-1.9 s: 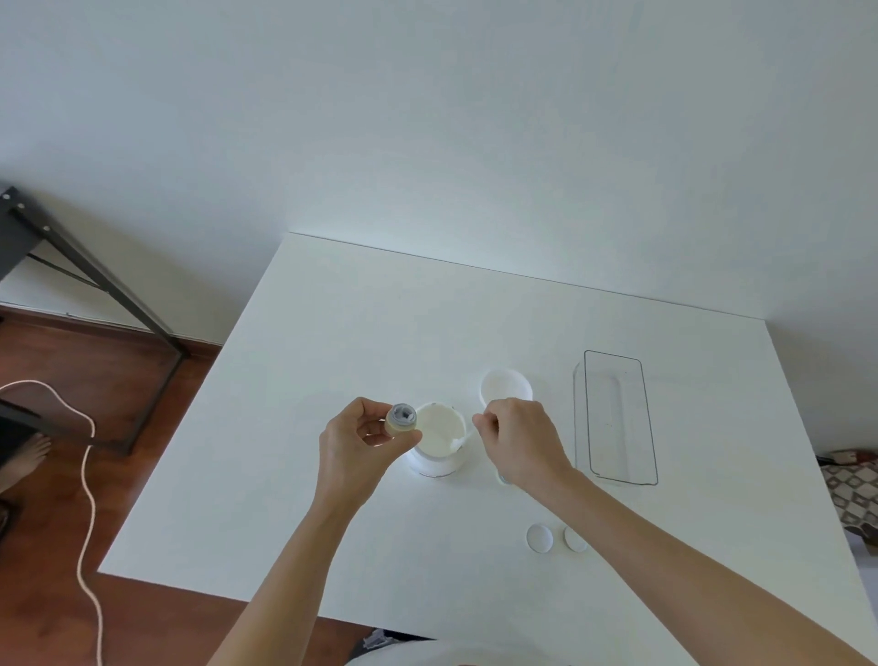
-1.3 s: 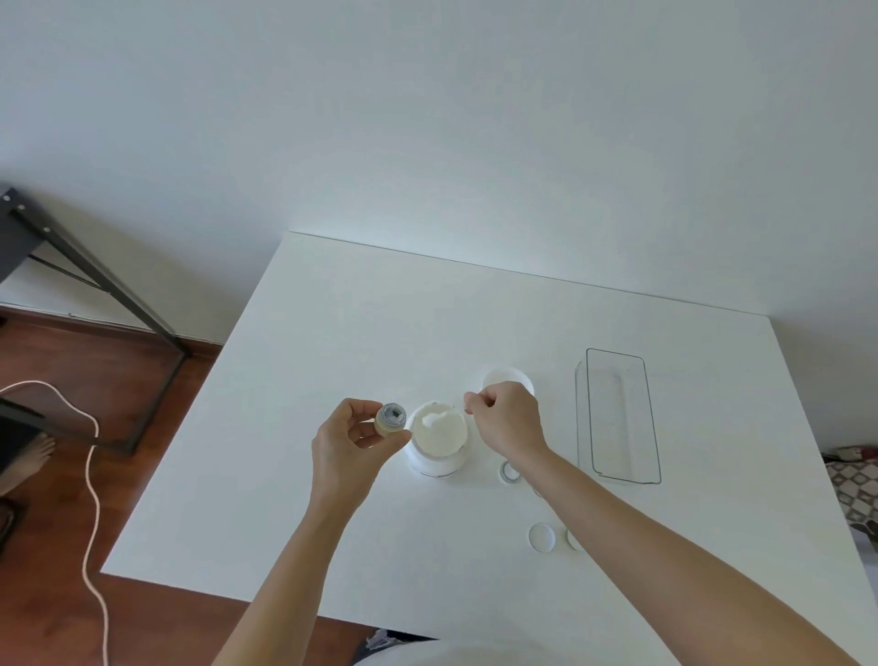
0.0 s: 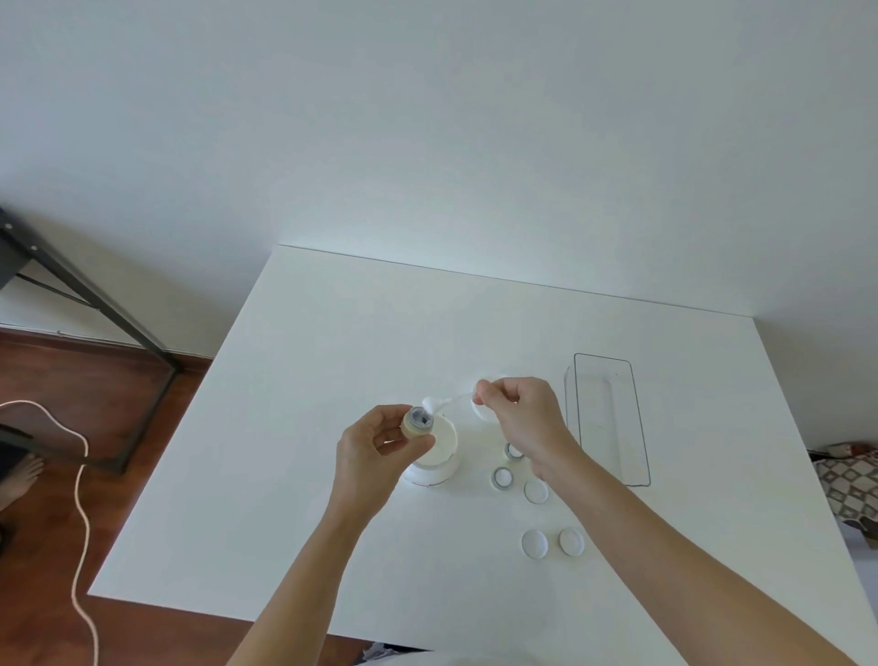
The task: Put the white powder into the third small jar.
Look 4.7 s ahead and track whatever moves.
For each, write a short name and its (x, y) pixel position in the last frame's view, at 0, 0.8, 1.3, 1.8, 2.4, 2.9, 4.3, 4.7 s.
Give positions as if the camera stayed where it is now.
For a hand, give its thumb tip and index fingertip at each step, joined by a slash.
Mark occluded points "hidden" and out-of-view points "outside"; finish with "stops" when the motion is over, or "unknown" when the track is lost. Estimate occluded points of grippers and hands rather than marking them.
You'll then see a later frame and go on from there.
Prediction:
small cream-colored jar with silver rim: (417, 424) (415, 417) (380, 421) (377, 426) (396, 417) (413, 421) (384, 419) (375, 421)
small translucent plastic spoon: (450, 401) (442, 416) (434, 423) (447, 417) (464, 409) (441, 396) (438, 421) (448, 419)
left hand: (426, 442)/(418, 416) (428, 432)/(416, 409) (393, 436)/(381, 413) (383, 446)/(376, 414) (399, 433)/(394, 408) (425, 437)/(420, 405) (393, 436)/(387, 409) (379, 435)/(369, 412)
right hand: (480, 381)/(472, 404) (473, 415)/(471, 415) (448, 411)/(448, 419) (427, 422)/(435, 428) (490, 393)/(483, 414) (473, 378)/(468, 393) (452, 417)/(457, 424) (428, 420)/(436, 429)

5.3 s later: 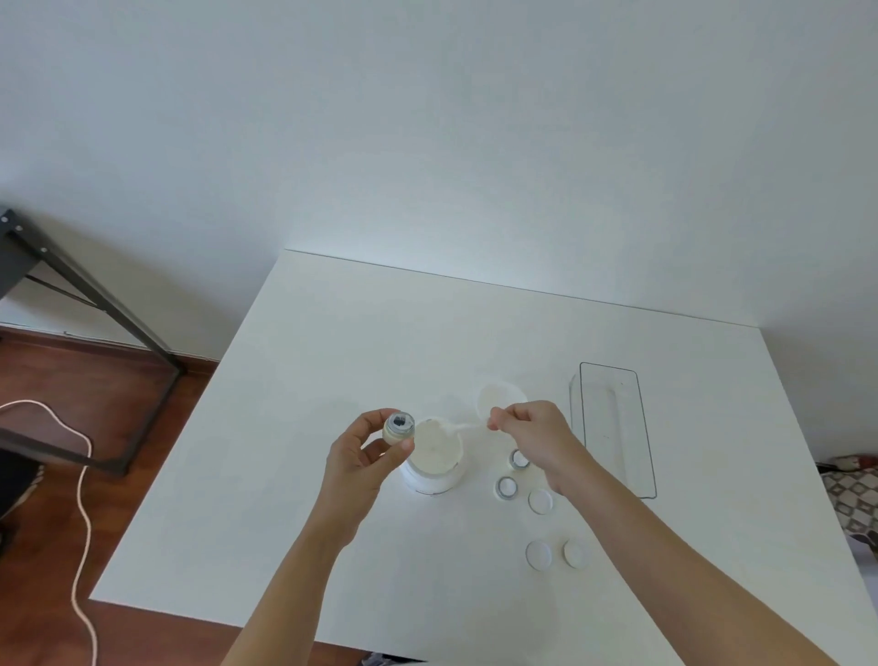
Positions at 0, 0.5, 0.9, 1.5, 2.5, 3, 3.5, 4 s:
small cream-colored jar with silver rim: (398, 428) (425, 427) (421, 421) (408, 421) (383, 429) (416, 420) (422, 415) (421, 414)
small translucent plastic spoon: (468, 426) (451, 407) (448, 418) (466, 414) (447, 447) (462, 398) (447, 406) (452, 413)
left hand: (410, 442)/(405, 422) (431, 443)/(426, 417) (427, 433)/(425, 411) (415, 435)/(412, 412) (396, 447)/(386, 417) (424, 437)/(421, 410) (424, 430)/(430, 404) (424, 426)/(429, 402)
right hand: (492, 410)/(485, 432) (482, 393)/(477, 400) (476, 419)/(466, 414) (494, 407)/(486, 408) (468, 421)/(467, 443) (491, 380)/(483, 401) (473, 400)/(468, 401) (487, 410)/(479, 406)

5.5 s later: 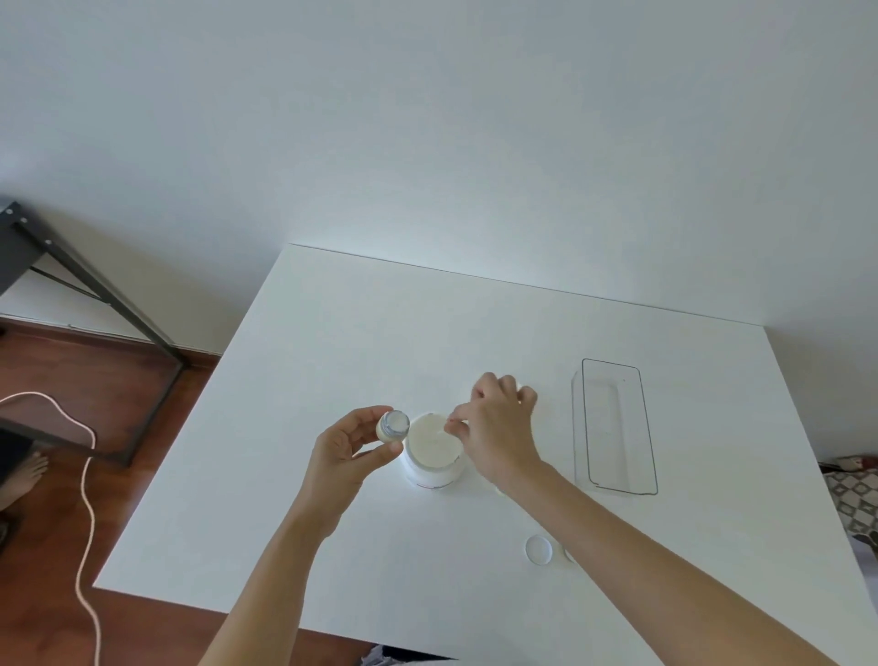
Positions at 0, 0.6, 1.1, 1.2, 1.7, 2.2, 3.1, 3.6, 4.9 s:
small cream-colored jar with silver rim: (392, 427) (389, 428) (425, 419) (426, 415) (420, 404) (426, 411) (422, 415) (398, 419) (425, 421)
small translucent plastic spoon: (440, 433) (456, 435) (465, 391) (459, 390) (446, 403) (472, 388) (467, 397) (457, 450) (476, 406)
left hand: (399, 446)/(394, 415) (400, 448)/(390, 421) (436, 438)/(425, 412) (436, 434)/(428, 408) (431, 416)/(427, 394) (438, 437)/(426, 403) (428, 435)/(426, 398) (408, 440)/(403, 409) (437, 447)/(422, 409)
right hand: (446, 415)/(446, 420) (479, 410)/(481, 434) (497, 372)/(493, 390) (488, 374)/(484, 385) (480, 405)/(471, 398) (505, 373)/(501, 387) (493, 372)/(490, 389) (493, 451)/(475, 454) (512, 399)/(505, 426)

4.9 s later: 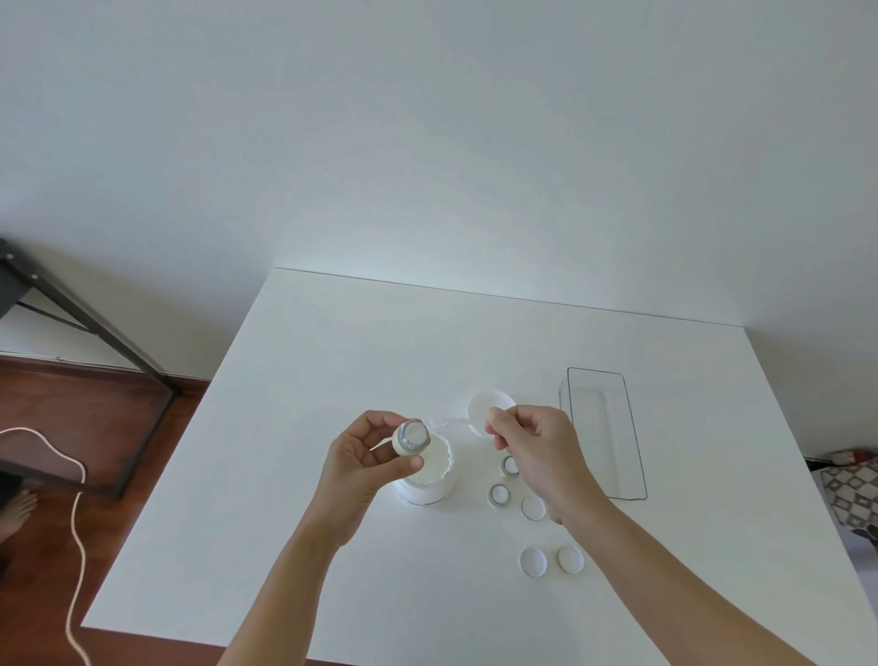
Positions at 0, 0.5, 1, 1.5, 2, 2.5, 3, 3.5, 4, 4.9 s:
small cream-colored jar with silver rim: (410, 438) (417, 437) (416, 439) (411, 443) (388, 427) (402, 414) (410, 410) (412, 411) (420, 415) (421, 416)
small translucent plastic spoon: (460, 420) (456, 419) (453, 417) (447, 432) (453, 463) (469, 405) (458, 408) stops
left hand: (422, 463)/(407, 426) (419, 452)/(422, 426) (401, 428)/(433, 444) (398, 422)/(431, 447) (381, 432)/(394, 417) (416, 437)/(393, 414) (429, 426)/(407, 408) (429, 430)/(405, 411) (434, 437)/(405, 417) (435, 437)/(411, 415)
right hand: (495, 412)/(489, 439) (490, 404)/(487, 433) (484, 402)/(479, 428) (474, 411)/(475, 436) (468, 451)/(470, 462) (501, 422)/(498, 410) (495, 424)/(490, 410) (492, 427)/(488, 413) (488, 426)/(484, 411) (484, 425)/(480, 411)

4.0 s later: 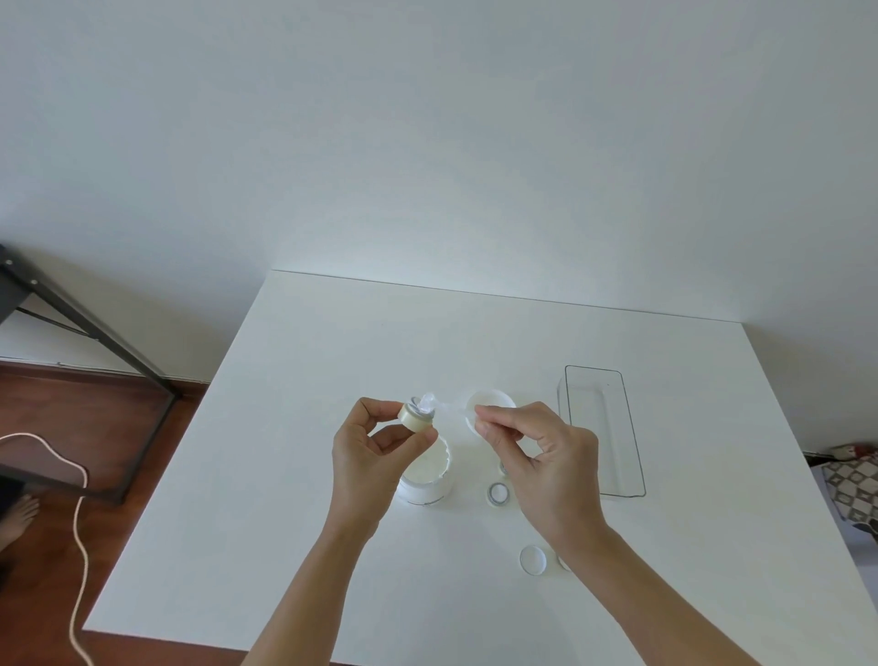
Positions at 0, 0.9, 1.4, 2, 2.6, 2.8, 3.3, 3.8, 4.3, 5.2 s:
small cream-colored jar with silver rim: (417, 415) (418, 416) (407, 423) (397, 430) (405, 429) (408, 429) (404, 422) (402, 413) (379, 426) (394, 434)
small translucent plastic spoon: (451, 408) (450, 410) (487, 411) (475, 407) (453, 409) (458, 403) (453, 409) (451, 412) (452, 444) (478, 468)
left hand: (431, 436)/(402, 417) (432, 437)/(408, 414) (419, 446)/(396, 418) (386, 443)/(405, 423) (400, 431)/(431, 424) (399, 429)/(434, 422) (393, 430)/(419, 412) (416, 436)/(399, 412) (395, 450)/(366, 427) (410, 456)/(386, 434)
right hand: (484, 424)/(479, 409) (480, 424)/(475, 409) (506, 408)/(498, 418) (510, 406)/(501, 414) (489, 400)/(479, 407) (494, 397)/(482, 404) (489, 405)/(478, 411) (488, 410)/(478, 415) (479, 440)/(472, 437) (505, 467)/(498, 480)

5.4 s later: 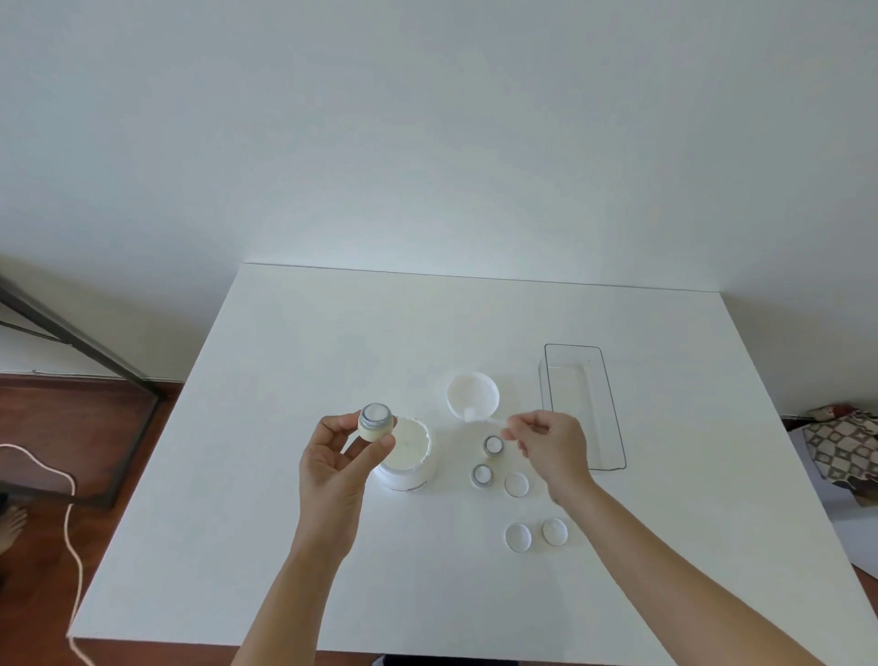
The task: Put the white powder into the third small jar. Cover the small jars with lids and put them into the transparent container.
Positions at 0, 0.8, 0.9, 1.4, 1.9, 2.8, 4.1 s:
small cream-colored jar with silver rim: (375, 422) (424, 417) (429, 416) (480, 428) (524, 431) (532, 438) (567, 455)
small round jar lid: (516, 485) (516, 485) (516, 485) (528, 454) (555, 409) (557, 438) (586, 452)
left hand: (386, 442)/(367, 422) (424, 436)/(420, 411) (429, 435)/(425, 411) (476, 446)/(479, 419) (529, 455)/(510, 421) (543, 463)/(519, 432) (573, 477)/(566, 442)
right hand: (513, 421)/(508, 430) (524, 410)/(521, 402) (537, 449)/(530, 448) (518, 450)/(507, 436) (544, 419)/(578, 432) (559, 424)/(547, 405) (576, 443)/(583, 450)

